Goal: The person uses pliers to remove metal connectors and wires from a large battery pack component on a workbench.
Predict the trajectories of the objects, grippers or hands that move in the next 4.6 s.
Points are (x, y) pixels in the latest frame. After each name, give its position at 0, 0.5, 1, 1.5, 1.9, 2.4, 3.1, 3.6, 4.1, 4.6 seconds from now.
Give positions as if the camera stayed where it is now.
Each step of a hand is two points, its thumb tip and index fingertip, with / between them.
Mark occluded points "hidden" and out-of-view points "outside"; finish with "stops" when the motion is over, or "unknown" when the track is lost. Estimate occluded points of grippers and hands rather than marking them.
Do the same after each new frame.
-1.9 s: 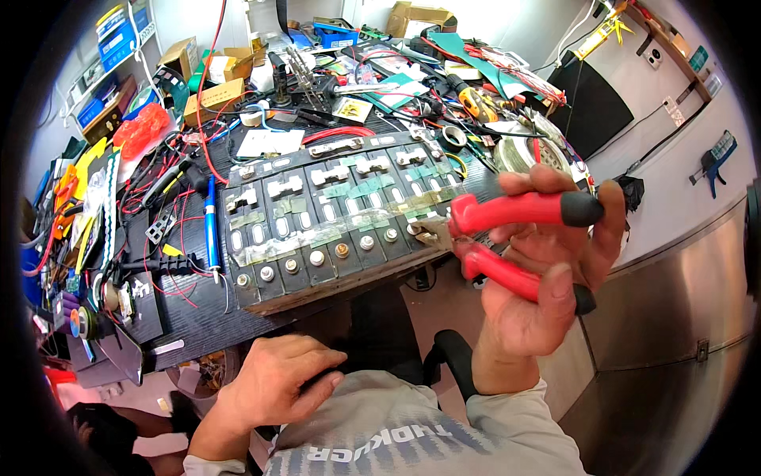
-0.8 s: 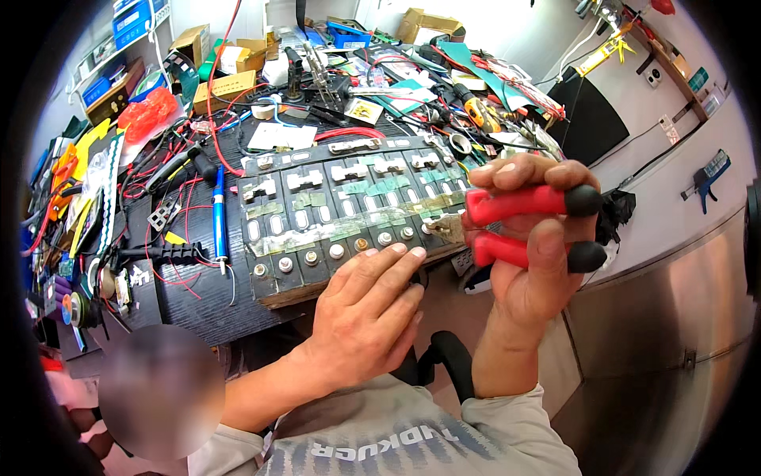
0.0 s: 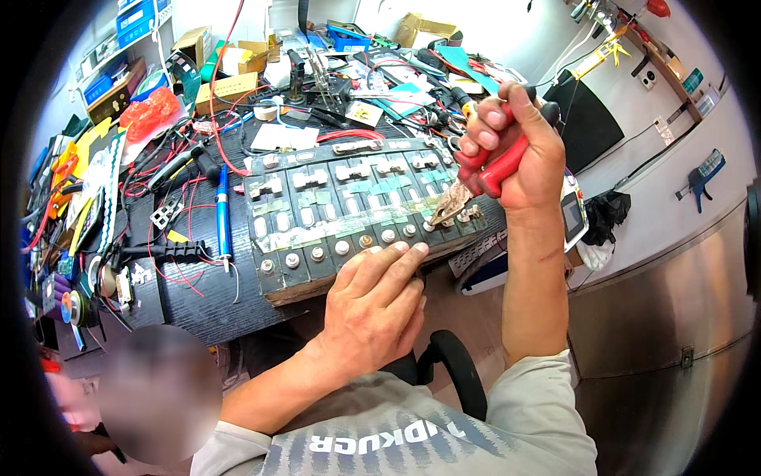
red-handled pliers: (487, 167) (496, 180) (483, 196) (505, 199) (496, 178) (478, 161) (464, 149) (481, 172) (485, 177) (478, 172)
left hand: (414, 301)/(418, 285) (416, 301)/(418, 285) (417, 306)/(417, 293) (416, 302)/(416, 291) (421, 304)/(417, 290) (447, 306)/(430, 293) (334, 384)/(321, 380) (179, 370)/(177, 371) (192, 355)/(198, 353) (194, 349)/(200, 348)
right hand: (523, 86)/(509, 104) (557, 130)/(520, 84) (490, 126)/(494, 116) (558, 142)/(545, 153) (539, 106)/(520, 101) (537, 113)/(503, 101) (480, 76)/(472, 74) (505, 112)/(504, 106) (513, 108)/(509, 107) (508, 110)/(505, 110)

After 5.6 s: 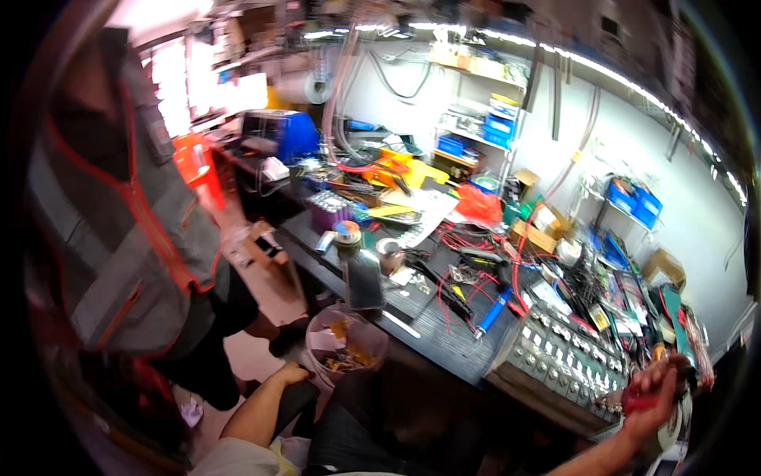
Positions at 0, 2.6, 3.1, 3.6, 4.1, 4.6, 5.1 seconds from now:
red-handled pliers: (636, 399) hidden hidden (636, 413) (640, 384) (637, 351) (633, 364)
left hand: (302, 376)/(301, 375) (321, 375)/(315, 373) (319, 375)/(315, 375) (320, 375)/(319, 374) (293, 372)/(294, 373) (309, 345)/(308, 335) (453, 427)/(477, 378)

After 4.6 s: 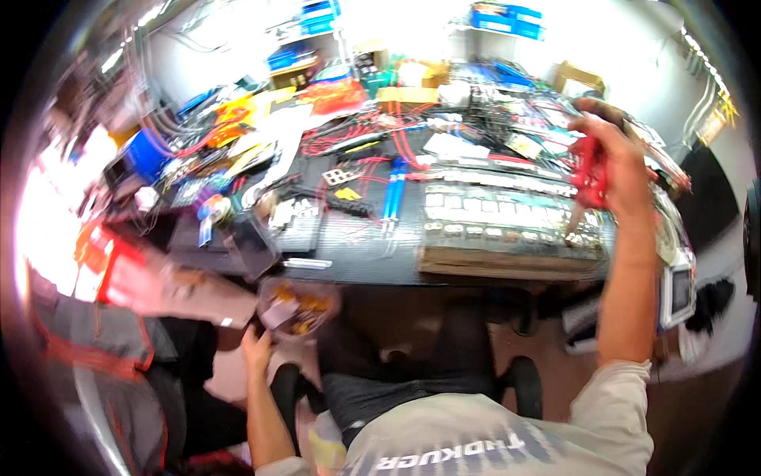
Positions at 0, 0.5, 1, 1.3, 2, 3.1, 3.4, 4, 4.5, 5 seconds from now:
red-handled pliers: (589, 178) (590, 194) (596, 204) (588, 198) (594, 201) (596, 200) (585, 203) (585, 191) (589, 191) (590, 187)
left hand: (268, 329)/(262, 320) (409, 353)/(401, 289) (549, 342)/(567, 286) (520, 312)/(522, 286) (527, 300)/(522, 286) (528, 307)/(527, 287) (504, 294)/(511, 254) (545, 302)/(540, 291) (528, 290)/(533, 280) (532, 294)/(535, 285)
right hand: (592, 117)/(578, 106) (602, 140)/(593, 117) (611, 145)/(604, 121) (601, 145)/(595, 120) (606, 147)/(598, 119) (607, 150)/(601, 126) (593, 150)/(587, 125) (595, 146)/(589, 121) (601, 139)/(604, 105) (603, 132)/(591, 94)

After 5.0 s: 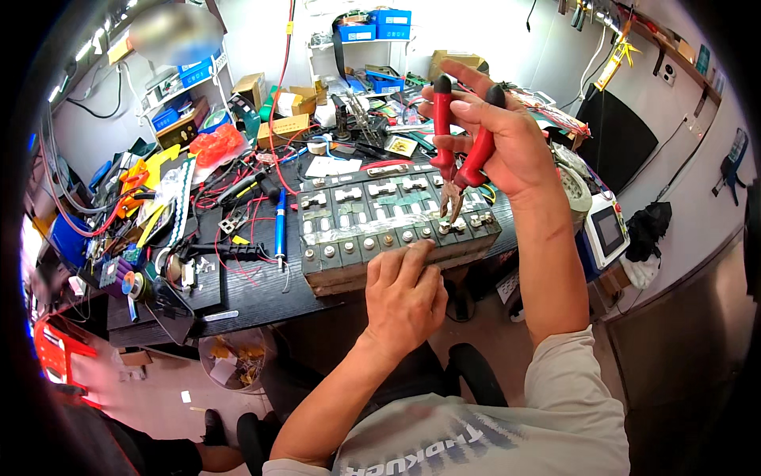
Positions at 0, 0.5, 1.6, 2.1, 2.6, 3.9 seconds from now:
red-handled pliers: (461, 161) (453, 163) (451, 161) (451, 166) (469, 170) (444, 171)
right hand: (460, 102)/(445, 69) (449, 119)/(435, 88) (430, 106)/(427, 80) (426, 117)/(430, 82) (461, 110)/(465, 72) (413, 111)/(407, 112)

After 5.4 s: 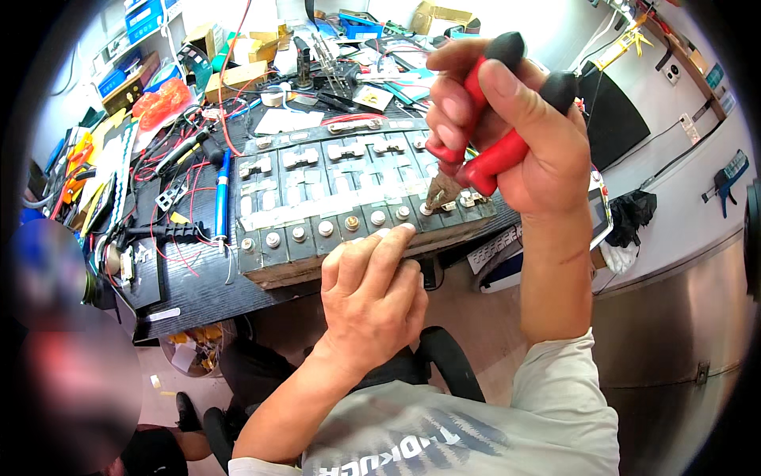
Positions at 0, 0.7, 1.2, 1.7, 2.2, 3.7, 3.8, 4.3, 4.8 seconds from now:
red-handled pliers: (476, 149) (537, 189) (537, 173) (522, 151) (472, 127) (451, 124) (445, 128) (518, 224) (529, 211)
left hand: (409, 279)/(411, 267) (403, 281)/(406, 271) (408, 281)/(409, 272) (408, 279)/(409, 270) (413, 280)/(411, 271) (418, 276)/(417, 267) (418, 275)/(417, 266) (419, 273)/(417, 260) (418, 277)/(420, 245)
right hand: (505, 64)/(429, 60) (631, 184)/(602, 154) (633, 147)/(581, 97) (616, 105)/(559, 59) (510, 23)/(446, 21) (452, 6)/(393, 16) (458, 3)/(382, 12) (636, 286)/(608, 202) (645, 271)/(622, 116)

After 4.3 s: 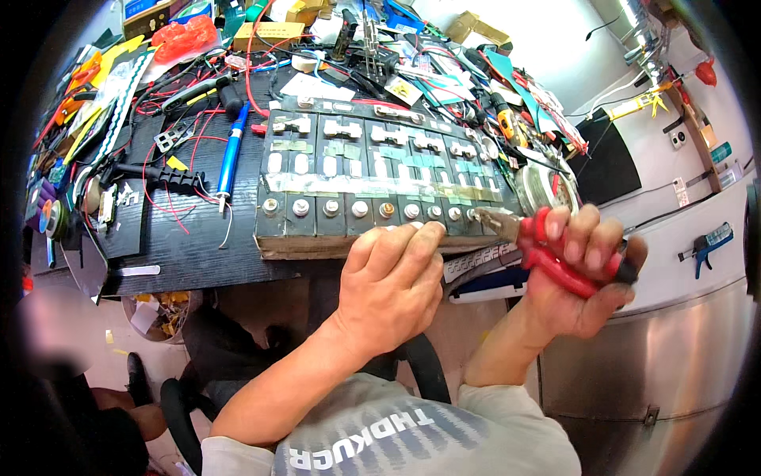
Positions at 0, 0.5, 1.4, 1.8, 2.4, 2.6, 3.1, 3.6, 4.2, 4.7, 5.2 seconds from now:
red-handled pliers: (549, 246) (556, 237) (553, 234) (554, 302) (517, 350) (457, 349) (78, 314) (53, 309) (574, 288) (560, 254) (574, 244)
small metal connector piece: (473, 214) (473, 217) (466, 215) (493, 220) (402, 308) (364, 301) (161, 287) (127, 306) hidden hidden hidden
left hand: (430, 273)/(433, 259) (429, 277)/(440, 245) (427, 277)/(440, 244) (426, 282)/(436, 244) (404, 339)/(394, 295) (365, 341)/(354, 306) (144, 316)/(138, 307) (108, 321)/(108, 316) (149, 299)/(149, 297) (149, 330)/(150, 326) (152, 327)/(152, 326)
right hand: (635, 313)/(626, 244) (642, 303)/(648, 180) (612, 232)/(591, 204) (608, 399)/(609, 342) (611, 372)/(583, 322) (565, 344)/(514, 288) unknown

